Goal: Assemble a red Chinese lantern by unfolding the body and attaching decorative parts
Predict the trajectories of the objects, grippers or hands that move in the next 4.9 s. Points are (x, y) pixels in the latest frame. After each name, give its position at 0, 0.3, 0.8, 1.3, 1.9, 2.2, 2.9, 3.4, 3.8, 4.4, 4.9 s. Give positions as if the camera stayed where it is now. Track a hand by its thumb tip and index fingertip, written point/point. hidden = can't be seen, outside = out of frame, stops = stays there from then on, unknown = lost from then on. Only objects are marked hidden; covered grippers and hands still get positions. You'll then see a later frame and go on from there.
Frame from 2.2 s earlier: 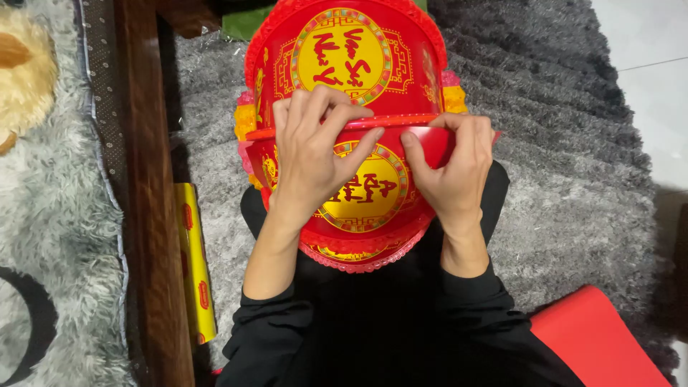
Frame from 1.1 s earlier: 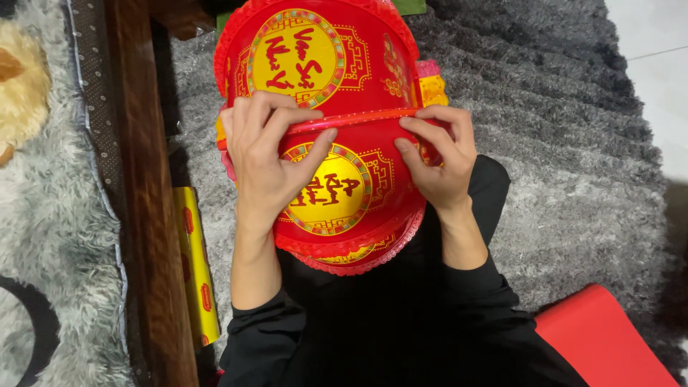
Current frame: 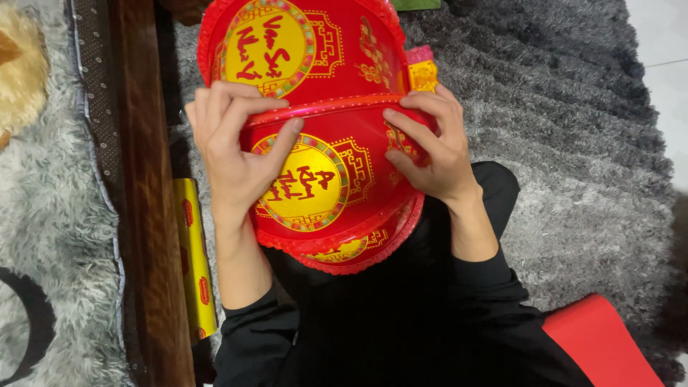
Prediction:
red Chinese lantern with gold decorations: (318, 124) (317, 123) (338, 125) (364, 113) (353, 102) (349, 101) (326, 89) (330, 91) stops
left hand: (302, 113)/(286, 104) (300, 112)/(278, 100) (348, 54)/(325, 36) (282, 53)/(259, 42) (303, 178)/(293, 178) (325, 192)/(308, 189) (328, 140)/(314, 129) (328, 133)/(320, 120) (327, 131)/(318, 129) (327, 129)/(319, 115) (328, 130)/(319, 119)
right hand: (385, 151)/(386, 110) (471, 135)/(467, 125) (453, 128)/(456, 115) (491, 60)/(495, 49) (403, 52)/(399, 35) (395, 49)/(388, 33) (353, 113)/(384, 59) (344, 125)/(375, 76) (344, 130)/(372, 81) (337, 126)/(370, 81) (361, 121)/(383, 86)

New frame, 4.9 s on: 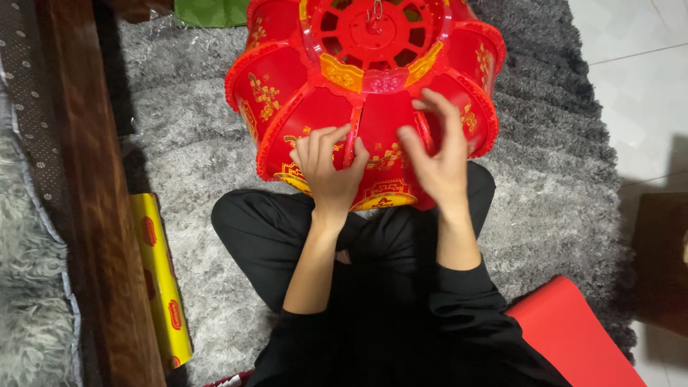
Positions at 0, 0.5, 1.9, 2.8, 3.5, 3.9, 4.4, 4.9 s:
left hand: (356, 139)/(350, 127) (396, 155)/(395, 126) (399, 164)/(377, 115) (398, 166)/(380, 121) stops
right hand: (397, 129)/(424, 92) (405, 130)/(411, 97) (389, 119)/(392, 107) (393, 136)/(395, 118) stops

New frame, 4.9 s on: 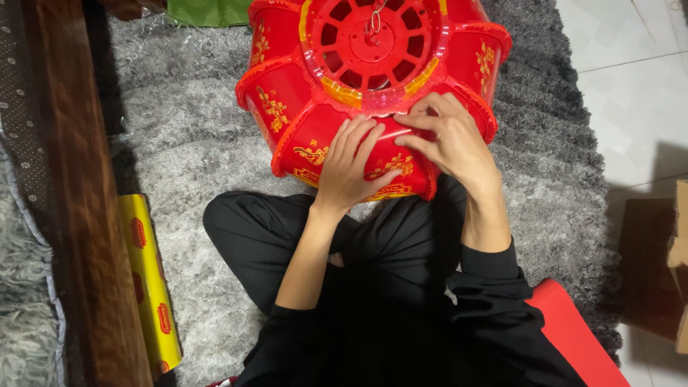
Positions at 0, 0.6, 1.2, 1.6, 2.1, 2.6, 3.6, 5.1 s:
red Chinese lantern with gold decorations: (372, 84) (372, 85) (374, 84) (373, 85) (376, 82) (376, 75) (365, 108) (373, 90)
left hand: (401, 165)/(385, 123) (369, 150)/(361, 127) (363, 145)/(365, 124) (365, 146)/(361, 128) (347, 136)/(340, 123) (345, 111)/(325, 90) (320, 99)/(303, 118) (374, 84)/(358, 23)
right hand: (399, 144)/(400, 122) (405, 138)/(419, 114) (419, 136)/(429, 120) (417, 137)/(429, 122) (422, 114)/(431, 101) (432, 160)/(449, 147) outside (403, 151)/(416, 144)

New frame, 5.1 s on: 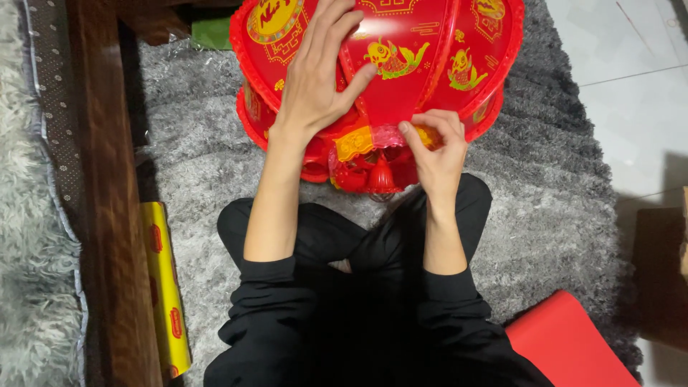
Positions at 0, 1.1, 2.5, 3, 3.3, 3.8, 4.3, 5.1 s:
left hand: (374, 66)/(360, 14) (375, 127)/(373, 31) (375, 112)/(360, 51) (377, 99)/(358, 52) (380, 102)/(370, 51) (377, 105)/(372, 53) (377, 106)/(372, 56) (377, 107)/(370, 59)
right hand: (401, 129)/(413, 123) (409, 121)/(404, 123) (405, 116)/(409, 105) (404, 113)/(409, 104) (403, 118)/(405, 107) (407, 113)/(417, 114) (408, 106)/(419, 111) (403, 125)/(410, 117)

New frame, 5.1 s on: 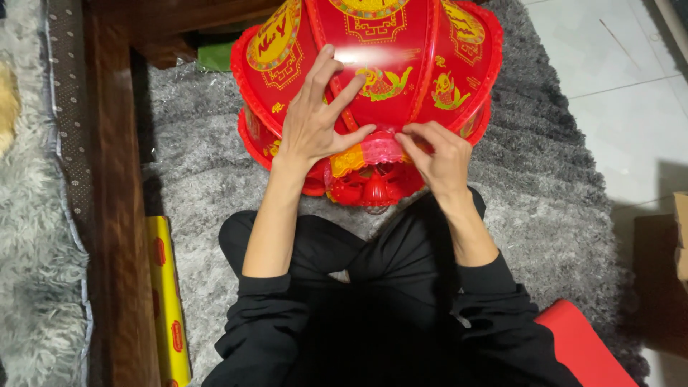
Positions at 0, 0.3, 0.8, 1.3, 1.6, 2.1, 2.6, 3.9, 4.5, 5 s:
red Chinese lantern with gold decorations: (365, 88) (368, 89) (367, 90) (369, 94) (386, 103) (406, 119) (397, 130) (389, 136) (374, 142) (349, 144)
left hand: (374, 121)/(366, 76) (373, 124)/(365, 77) (375, 126)/(368, 77) (352, 123)/(343, 82) (408, 45)/outside (379, 101)/(394, 38) (345, 101)/(375, 37) (367, 204)/(366, 161) (335, 104)/(335, 80) (276, 111)/(278, 96)
right hand: (400, 137)/(405, 129) (403, 134)/(407, 126) (411, 136)/(420, 131) (416, 118)/(426, 105) (384, 140)/(394, 124) (482, 85)/(500, 50) (465, 132)/(466, 81) (470, 169)/(448, 127) (465, 165)/(459, 136) (439, 118)/(431, 116)

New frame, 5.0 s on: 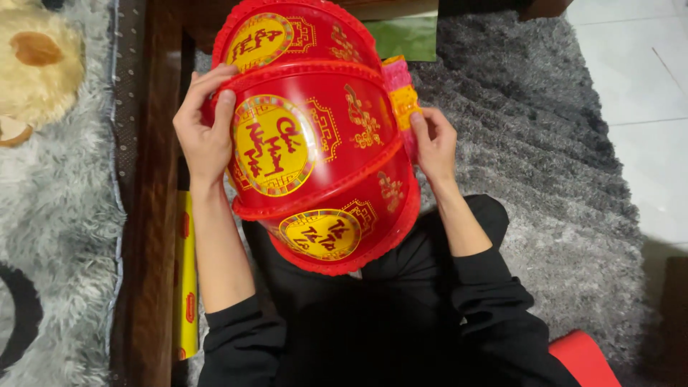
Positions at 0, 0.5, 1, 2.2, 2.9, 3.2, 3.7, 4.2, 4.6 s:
red Chinese lantern with gold decorations: (314, 134) (367, 113) (350, 112) (344, 109) (341, 111) (342, 114) (338, 121) (343, 118) (351, 120)
left hand: (232, 94)/(233, 79) (257, 146)/(252, 135) (264, 174)/(263, 152) (355, 130)/(336, 76) (357, 95)/(356, 89) (356, 99)/(355, 94) (339, 72)/(350, 60) (292, 106)/(298, 97) (310, 148)/(311, 132)
right hand: (416, 118)/(410, 116) (404, 85)/(406, 78) (329, 155)/(333, 145) (356, 117)/(374, 116) (391, 87)/(367, 47) (380, 91)/(381, 92) (341, 86)/(336, 29) (384, 143)/(364, 114) (376, 133)/(377, 115)

